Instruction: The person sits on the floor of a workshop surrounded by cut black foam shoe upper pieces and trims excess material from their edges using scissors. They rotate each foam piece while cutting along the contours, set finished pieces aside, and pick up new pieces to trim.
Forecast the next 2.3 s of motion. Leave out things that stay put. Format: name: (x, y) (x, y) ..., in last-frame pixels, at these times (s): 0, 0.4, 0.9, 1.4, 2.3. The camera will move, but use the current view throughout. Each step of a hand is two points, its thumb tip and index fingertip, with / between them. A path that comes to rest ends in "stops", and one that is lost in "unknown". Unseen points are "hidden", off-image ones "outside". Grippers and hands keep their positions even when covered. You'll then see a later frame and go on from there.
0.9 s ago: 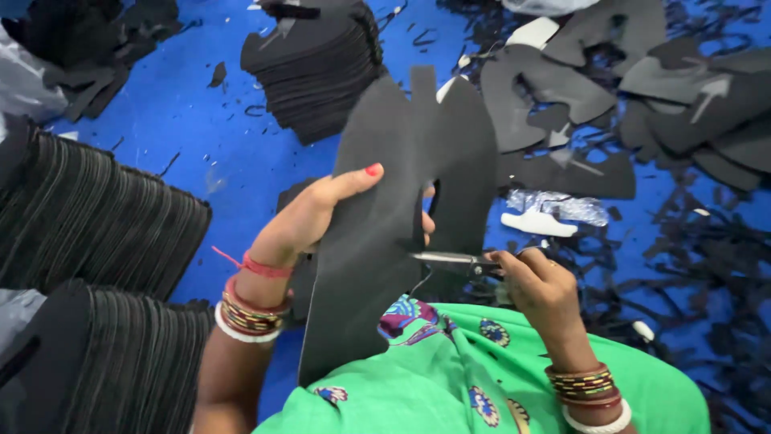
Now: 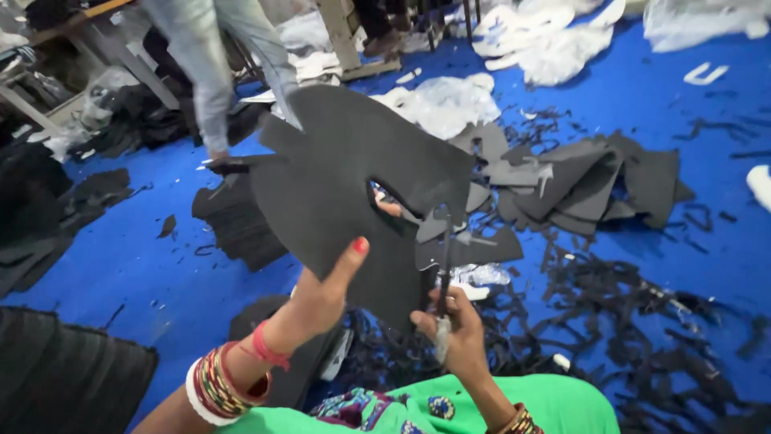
black foam shoe upper: (359, 193) (410, 263) (432, 298) (435, 282) (319, 244)
scissors: (443, 287) (468, 291) (488, 317) (499, 315) (479, 311)
left hand: (363, 244)/(381, 218) (413, 299)/(414, 249) (431, 337)/(432, 310) (421, 322)/(425, 299) (317, 261)/(338, 238)
right hand: (411, 320)/(428, 299) (454, 306)/(462, 297) (479, 332)/(486, 324) (482, 333)/(495, 330) (456, 318)/(471, 298)

